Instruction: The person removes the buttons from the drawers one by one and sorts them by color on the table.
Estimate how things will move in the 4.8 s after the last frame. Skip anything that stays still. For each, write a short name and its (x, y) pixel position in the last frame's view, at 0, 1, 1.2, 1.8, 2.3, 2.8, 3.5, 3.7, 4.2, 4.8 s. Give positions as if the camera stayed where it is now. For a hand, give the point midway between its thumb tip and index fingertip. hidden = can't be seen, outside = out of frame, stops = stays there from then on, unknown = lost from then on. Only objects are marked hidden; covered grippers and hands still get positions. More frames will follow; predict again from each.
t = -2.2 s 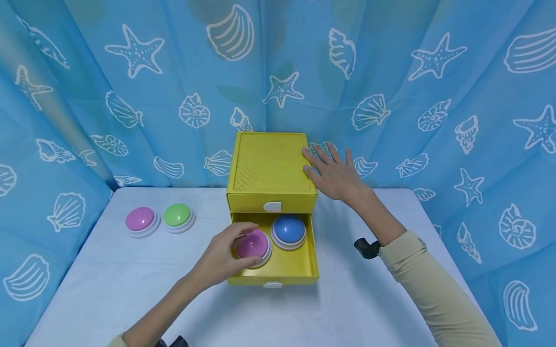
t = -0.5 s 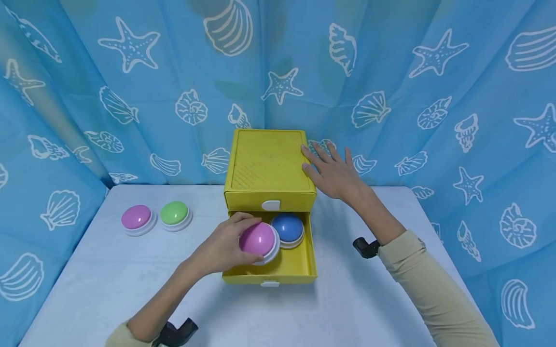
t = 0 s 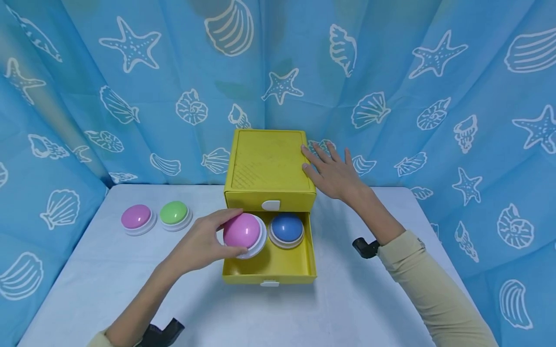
pink button with white base: (244, 234) (154, 242) (147, 243) (129, 248) (122, 253) stops
left hand: (252, 228) (165, 234) (159, 235) (141, 239) (134, 243) (135, 236) (212, 222) (240, 227) (276, 225) (285, 225)

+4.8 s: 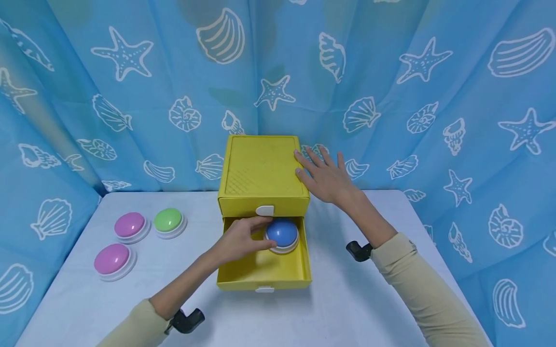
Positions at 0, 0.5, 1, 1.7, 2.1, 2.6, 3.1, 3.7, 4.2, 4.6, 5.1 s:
blue button with white base: (281, 234) (283, 241) (283, 242) (284, 247) (279, 243) (245, 238) (197, 237) (163, 251) (158, 256) stops
left hand: (280, 230) (281, 234) (286, 237) (289, 242) (282, 239) (250, 232) (204, 231) (171, 247) (166, 251) stops

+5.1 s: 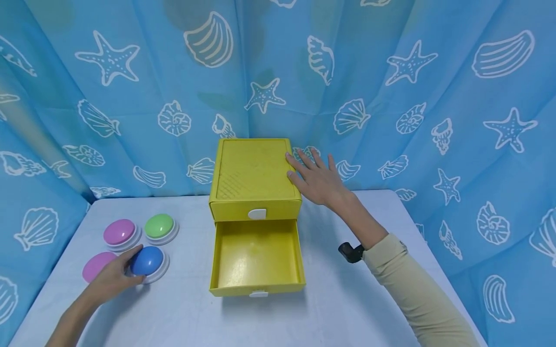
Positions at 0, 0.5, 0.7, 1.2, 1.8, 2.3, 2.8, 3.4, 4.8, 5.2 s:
yellow drawer with white handle: (257, 259) (257, 259) (257, 259) (257, 259) (257, 259) (257, 259) (257, 259) (257, 252) (257, 235) (256, 230)
left hand: (158, 257) (160, 247) (166, 249) (194, 270) (238, 298) (250, 298) (259, 295) (258, 276) (260, 235) (260, 229)

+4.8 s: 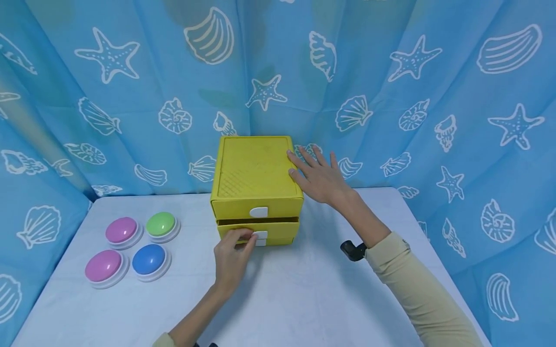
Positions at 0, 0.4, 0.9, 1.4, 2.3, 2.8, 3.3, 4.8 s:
left hand: (262, 233) (262, 227) (261, 228) (259, 237) (263, 241) (263, 240) (262, 240) (262, 258)

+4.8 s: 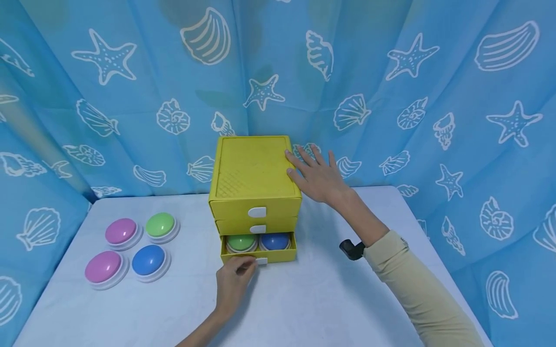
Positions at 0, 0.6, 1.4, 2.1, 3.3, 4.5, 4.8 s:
yellow drawer with white handle: (259, 250) (259, 256) (260, 260) stops
green button with white base: (242, 243) (242, 243) (242, 243) (242, 243) (242, 243) (243, 259) (242, 259)
left hand: (262, 258) (261, 269) (262, 280) (261, 282) (255, 243) (258, 254) (255, 256)

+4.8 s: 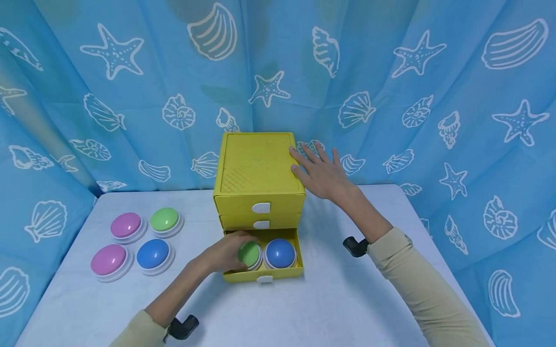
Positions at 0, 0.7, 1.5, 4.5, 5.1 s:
green button with white base: (248, 254) (249, 252) (225, 244) (95, 305) (93, 305)
left hand: (259, 252) (258, 249) (236, 238) (122, 283) (211, 246)

